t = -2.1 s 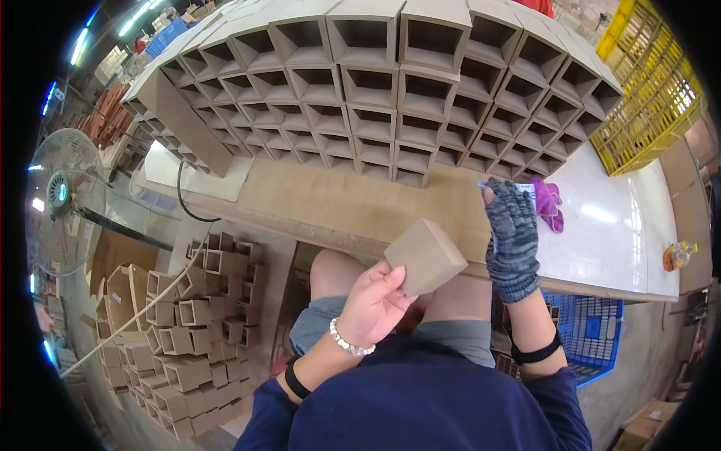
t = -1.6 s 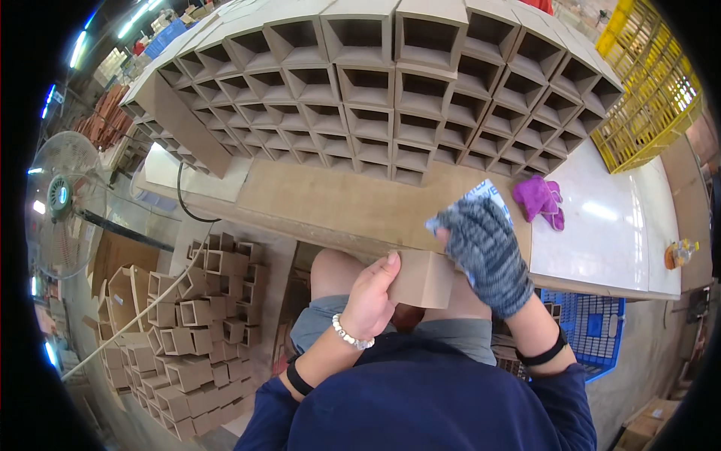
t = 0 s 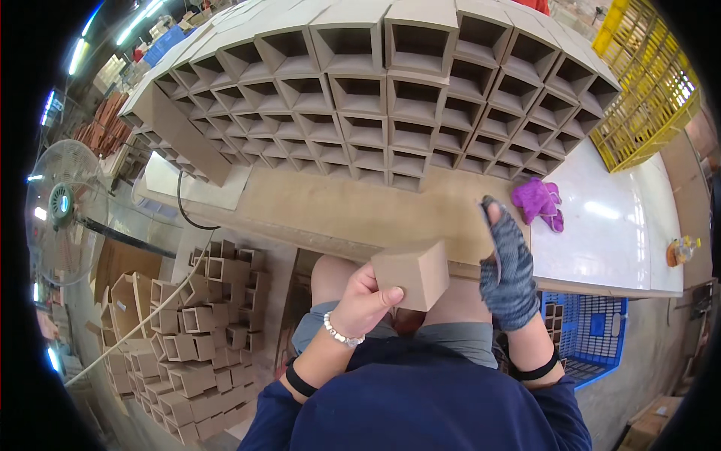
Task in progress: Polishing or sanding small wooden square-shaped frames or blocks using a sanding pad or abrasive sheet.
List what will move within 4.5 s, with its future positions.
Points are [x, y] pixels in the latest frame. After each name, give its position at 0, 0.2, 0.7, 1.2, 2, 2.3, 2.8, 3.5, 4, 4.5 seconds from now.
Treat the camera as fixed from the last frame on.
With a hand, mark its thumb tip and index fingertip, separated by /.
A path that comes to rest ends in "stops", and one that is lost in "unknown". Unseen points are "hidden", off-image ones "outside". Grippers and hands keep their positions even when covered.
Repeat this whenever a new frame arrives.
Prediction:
hollow square wooden box: [411, 274] [404, 281] [416, 283] [398, 253] [406, 258] [403, 272] [401, 257] [405, 255] [406, 250] [407, 244]
sandpaper sheet with blue-printed backing: [490, 220] [462, 226] [480, 222] [465, 232] [506, 208] [453, 226] [460, 225] [490, 215] [501, 219] [513, 248]
left hand: [395, 293]/[406, 261] [397, 298]/[407, 267] [404, 317]/[413, 291] [414, 280]/[406, 275] [412, 292]/[417, 281] [406, 304]/[410, 296] [396, 292]/[401, 286] [393, 290]/[397, 284] [396, 282]/[396, 272] [373, 237]/[396, 230]
right hand: [488, 251]/[486, 211] [440, 272]/[428, 240] [458, 261]/[447, 234] [438, 282]/[427, 246] [497, 235]/[483, 203] [470, 259]/[442, 235] [445, 277]/[427, 244] [464, 251]/[452, 216] [509, 253]/[497, 218] [521, 270]/[513, 234]

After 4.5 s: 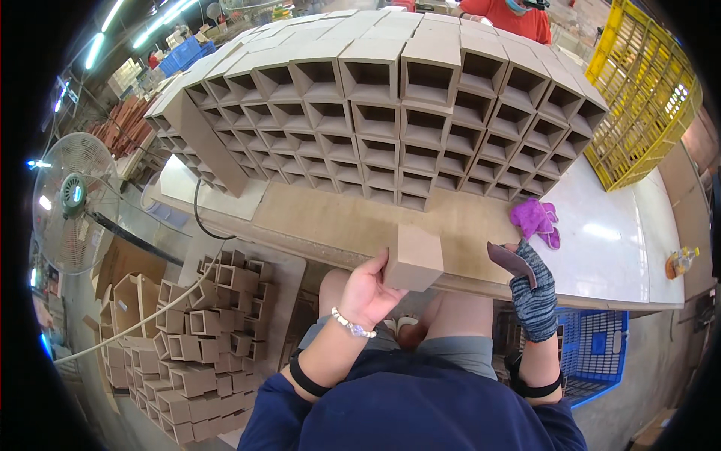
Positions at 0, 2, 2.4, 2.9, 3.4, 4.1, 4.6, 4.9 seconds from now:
hollow square wooden box: [412, 258] [596, 221] stops
hollow square wooden box: hidden hidden [176, 359] [179, 345] [294, 308] [435, 261] [446, 253] [448, 256]
sandpaper sheet with blue-printed backing: [510, 262] hidden hidden [565, 264] [501, 266] [478, 248] [498, 246] [496, 245]
left hand: [382, 250]/[402, 245] [327, 297]/[328, 282] [229, 340]/[222, 332] [197, 345]/[191, 343] [318, 308]/[317, 293] [450, 280]/[441, 278] stops
right hand: [519, 283]/[510, 248] [600, 227]/[596, 217] [554, 194]/[552, 181] [504, 195]/[501, 176] [512, 265]/[504, 248] [460, 271]/[455, 250] [471, 259]/[467, 240] [475, 254]/[475, 234]

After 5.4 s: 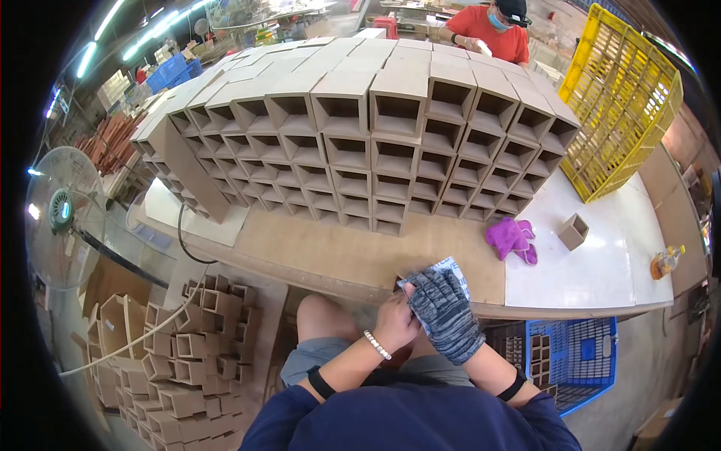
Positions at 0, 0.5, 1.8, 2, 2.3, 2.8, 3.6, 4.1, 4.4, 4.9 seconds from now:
hollow square wooden box: [404, 286] [409, 277] [404, 268] [407, 268] [406, 271] [416, 274] [416, 275] [409, 282] [415, 283] [417, 322]
sandpaper sheet with blue-printed backing: [442, 277] [472, 246] [456, 263] [462, 259] [455, 265] [477, 260] [472, 261] [459, 264] [475, 259] [454, 270]
left hand: [423, 306]/[420, 301] [409, 286]/[411, 274] [422, 285]/[417, 261] [424, 288]/[420, 260] [423, 293]/[423, 266] [422, 297]/[419, 271] [420, 300]/[417, 278] [418, 310]/[414, 300] [418, 309]/[419, 288] [414, 335]/[420, 316]
right hand: [428, 297]/[420, 276] [470, 273]/[463, 237] [431, 269]/[429, 244] [433, 269]/[432, 241] [432, 272]/[429, 245] [454, 265]/[450, 242] [455, 269]/[447, 245] [440, 281]/[433, 258] [460, 274]/[454, 249] [437, 318]/[423, 294]

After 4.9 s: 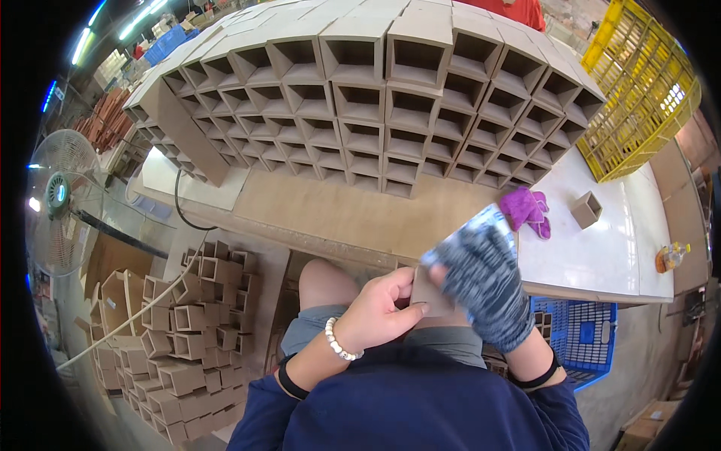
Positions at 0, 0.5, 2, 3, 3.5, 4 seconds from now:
hollow square wooden box: [430, 293] [409, 323] [408, 309] [414, 269] [397, 258] [410, 249]
sandpaper sheet with blue-printed backing: [470, 238] [473, 237] [452, 244] [489, 219] [453, 226] [479, 225]
left hand: [424, 307]/[432, 285] [411, 323]/[419, 314] [415, 311]/[417, 305] [418, 295]/[424, 265] [414, 292]/[415, 278] [416, 278]/[415, 254]
right hand: [450, 289]/[436, 262] [452, 303]/[432, 279] [445, 299]/[427, 278] [478, 264]/[460, 227] [435, 265]/[426, 231] [469, 238]/[463, 208]

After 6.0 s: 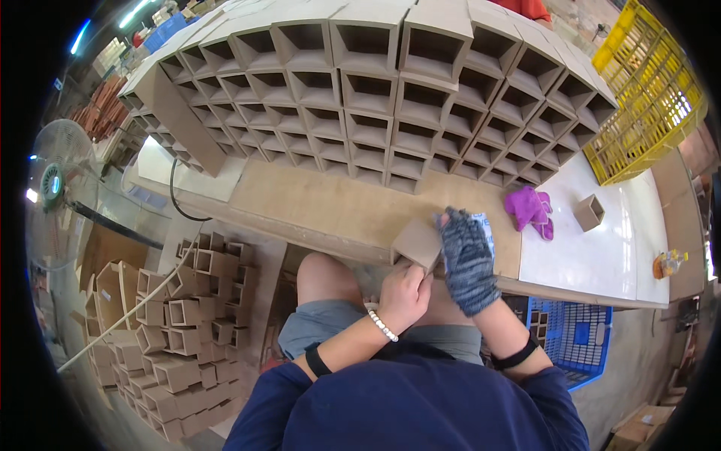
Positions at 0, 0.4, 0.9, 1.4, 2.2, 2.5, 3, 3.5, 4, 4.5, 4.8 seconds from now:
hollow square wooden box: [416, 246] [417, 246] [409, 243] [405, 245] [394, 249] [408, 242] [394, 251] [417, 256] [399, 249] stops
sandpaper sheet with blue-printed backing: [471, 231] [483, 228] [475, 220] [477, 211] [443, 232] [464, 230] [440, 247] [470, 223] [452, 230] [453, 236] [451, 240]
left hand: [429, 279]/[427, 268] [426, 276]/[420, 273] [413, 258]/[414, 247] [402, 253]/[408, 243] [413, 273]/[412, 261] [422, 274]/[412, 270] [415, 273]/[413, 265] [420, 273]/[426, 260] [416, 277]/[420, 263] [417, 278]/[416, 271] [417, 279]/[414, 272]
right hand: [433, 254]/[431, 225] [468, 234]/[466, 209] [467, 236]/[468, 208] [466, 234]/[471, 191] [417, 266]/[409, 233] [431, 249]/[426, 220] [420, 262]/[414, 236] [446, 243]/[436, 220] [431, 256]/[422, 230] [429, 271]/[418, 241] [427, 272]/[416, 244]

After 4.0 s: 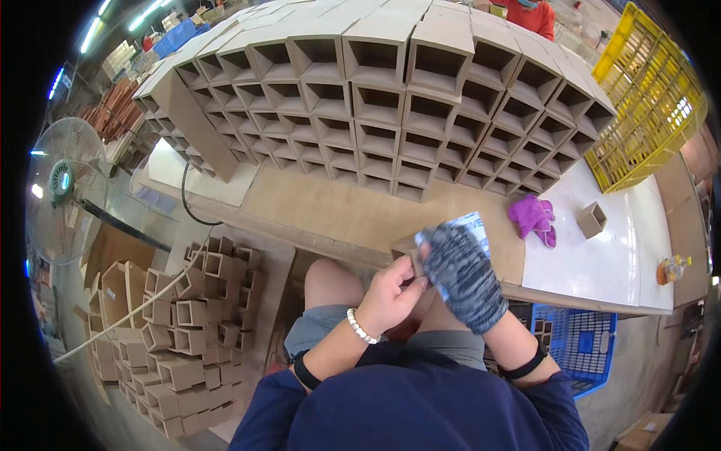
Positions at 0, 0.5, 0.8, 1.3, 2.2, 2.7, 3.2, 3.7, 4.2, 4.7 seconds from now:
hollow square wooden box: [407, 254] [407, 252] [407, 251] [424, 257] [405, 263] [397, 243] [397, 240] [406, 242] [415, 254] [413, 289]
sandpaper sheet with blue-printed backing: [458, 236] [459, 242] [457, 246] [494, 233] [496, 223] [459, 228] [456, 233] [471, 216] [486, 221] [463, 224]
left hand: [423, 282]/[427, 268] [424, 282]/[423, 275] [423, 284]/[421, 276] [421, 287]/[424, 273] [359, 249]/[390, 239] [391, 266]/[399, 236] [397, 273]/[404, 238] [395, 274]/[402, 239] [385, 274]/[401, 245] [399, 264]/[416, 269]
right hand: [437, 261]/[429, 236] [435, 275]/[426, 246] [434, 276]/[424, 249] [470, 246]/[463, 219] [499, 249]/[491, 212] [446, 254]/[436, 218] [444, 257]/[435, 226] [442, 233]/[443, 206] [477, 238]/[469, 202] [451, 269]/[434, 247]

